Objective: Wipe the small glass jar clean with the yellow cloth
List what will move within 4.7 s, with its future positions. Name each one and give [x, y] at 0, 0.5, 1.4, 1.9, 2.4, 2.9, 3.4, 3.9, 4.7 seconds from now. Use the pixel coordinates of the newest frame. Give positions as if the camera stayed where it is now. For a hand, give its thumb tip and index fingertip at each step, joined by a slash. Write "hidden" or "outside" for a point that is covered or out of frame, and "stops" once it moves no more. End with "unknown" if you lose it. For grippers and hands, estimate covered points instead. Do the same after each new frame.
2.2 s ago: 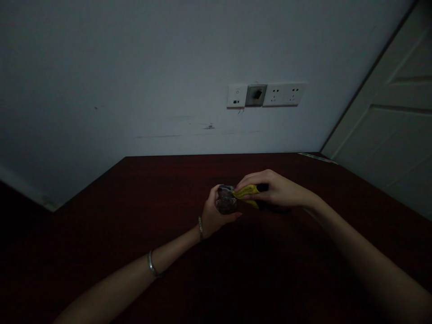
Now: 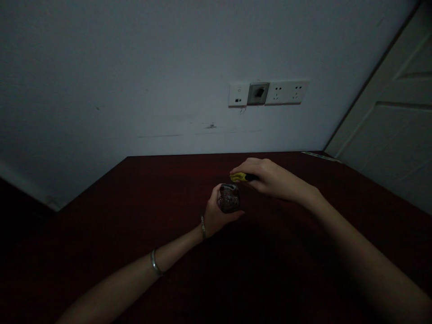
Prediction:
yellow cloth with black trim: [242, 177] [236, 184] [238, 188] [236, 184] [238, 196] [249, 179] [247, 185] stops
left hand: [244, 213]/[226, 186] [244, 210]/[227, 185] [248, 216]/[231, 187] [249, 218]/[232, 186] [248, 216]/[233, 187] [242, 207]/[227, 188] [242, 205]/[228, 189] stops
right hand: [246, 180]/[231, 177] [238, 186]/[228, 190] [239, 191]/[229, 194] [238, 186]/[230, 189] [239, 200]/[231, 206] [241, 183]/[234, 180] [239, 189]/[233, 186] [237, 185]/[233, 181] [239, 186]/[235, 183]

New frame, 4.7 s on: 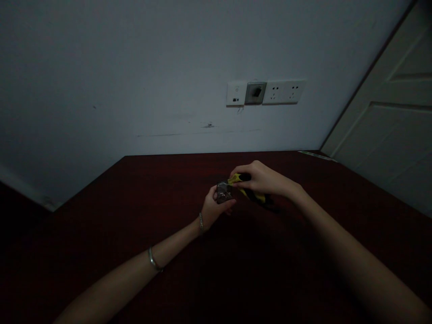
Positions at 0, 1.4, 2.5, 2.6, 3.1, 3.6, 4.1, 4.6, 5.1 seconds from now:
yellow cloth with black trim: [244, 183] [242, 189] [233, 201] [236, 203] [226, 182] [226, 190] [234, 198] [232, 187] [230, 194]
right hand: [234, 185]/[231, 181] [232, 189]/[222, 185] [240, 203]/[222, 193] [243, 204]/[225, 193] [229, 184]/[218, 175] [231, 193]/[217, 186] [236, 199]/[222, 198] [235, 188]/[220, 181] [235, 197]/[221, 196]

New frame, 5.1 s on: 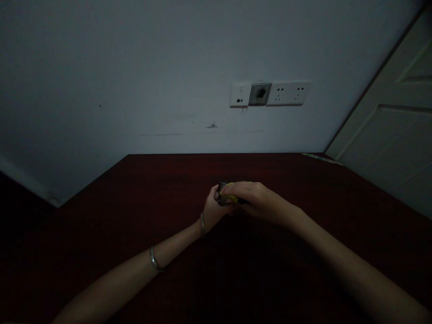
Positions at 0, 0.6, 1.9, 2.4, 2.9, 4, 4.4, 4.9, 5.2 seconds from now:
small glass jar: [223, 193] [225, 194] [228, 184] [236, 185] [237, 185] [230, 190] [233, 195] [229, 191] [229, 193]
yellow cloth with black trim: [232, 198] [250, 180] [241, 179] [248, 179] [248, 179] [250, 184] [251, 181] [250, 182] [253, 183]
left hand: [238, 207]/[225, 187] [237, 204]/[225, 189] [241, 190]/[234, 184] [249, 206]/[242, 191] [243, 211]/[228, 170] [241, 212]/[229, 182] [244, 221]/[232, 183] [243, 213]/[227, 181] [242, 216]/[228, 182]
right hand: [236, 201]/[222, 200] [244, 179]/[237, 173] [228, 209]/[234, 159] [233, 202]/[242, 160] [233, 194]/[241, 161] [247, 170]/[244, 164] [245, 180]/[239, 173] [245, 187]/[235, 174] [249, 184]/[239, 173]

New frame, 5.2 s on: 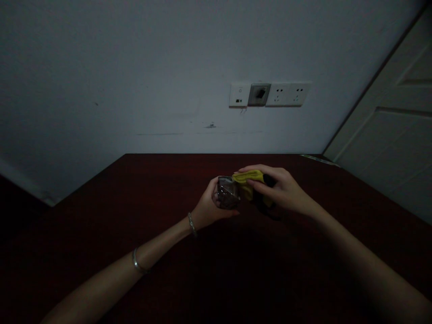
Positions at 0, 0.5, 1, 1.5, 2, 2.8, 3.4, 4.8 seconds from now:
yellow cloth with black trim: [253, 183] [252, 183] [253, 184] [255, 188] [256, 187] [255, 187] [260, 190] [263, 194]
right hand: [248, 183]/[238, 172] [246, 183]/[237, 174] [247, 179]/[240, 170] [248, 185]/[239, 178] [247, 186]/[238, 177] [246, 181]/[238, 173] [249, 179]/[242, 173] [252, 191]/[241, 185]

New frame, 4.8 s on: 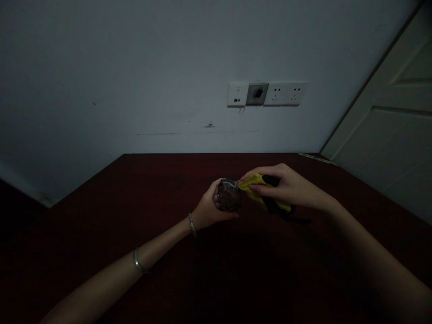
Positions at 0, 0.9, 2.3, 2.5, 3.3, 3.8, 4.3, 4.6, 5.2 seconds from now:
yellow cloth with black trim: [263, 191] [257, 168] [241, 187] [240, 180] [234, 191] [235, 190] [239, 175] [239, 186] [243, 187]
right hand: [252, 188]/[241, 183] [242, 169]/[237, 165] [236, 192]/[231, 191] [236, 185]/[231, 184] [230, 196]/[222, 195] [238, 190]/[225, 192] [242, 179]/[228, 177] [239, 186]/[226, 189] [241, 188]/[228, 189]

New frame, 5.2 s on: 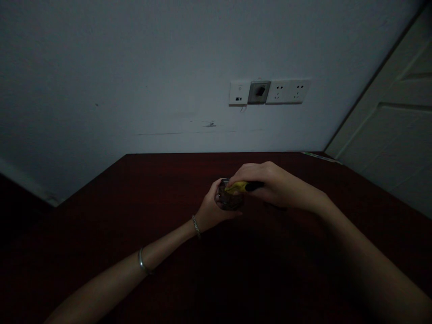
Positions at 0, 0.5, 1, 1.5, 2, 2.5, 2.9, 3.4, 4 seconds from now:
small glass jar: [229, 195] [226, 190] [225, 189] [221, 187] [229, 193] [222, 190] [231, 195] [225, 191] [226, 190]
yellow cloth with black trim: [243, 187] [239, 183] [244, 174] [243, 186] [242, 177] [243, 189] [244, 178] [245, 185] [239, 189]
left hand: [242, 217]/[228, 180] [240, 206]/[223, 178] [239, 209]/[223, 181] [237, 206]/[221, 181] [241, 214]/[228, 183] [238, 209]/[224, 183] [243, 217]/[231, 184] [240, 212]/[227, 182] [240, 210]/[226, 182]
right hand: [241, 188]/[228, 189] [239, 184]/[222, 181] [239, 178]/[229, 171] [234, 193]/[227, 185] [234, 184]/[227, 176] [235, 197]/[227, 191] [238, 184]/[229, 178] [239, 192]/[229, 187] [240, 191]/[226, 192]

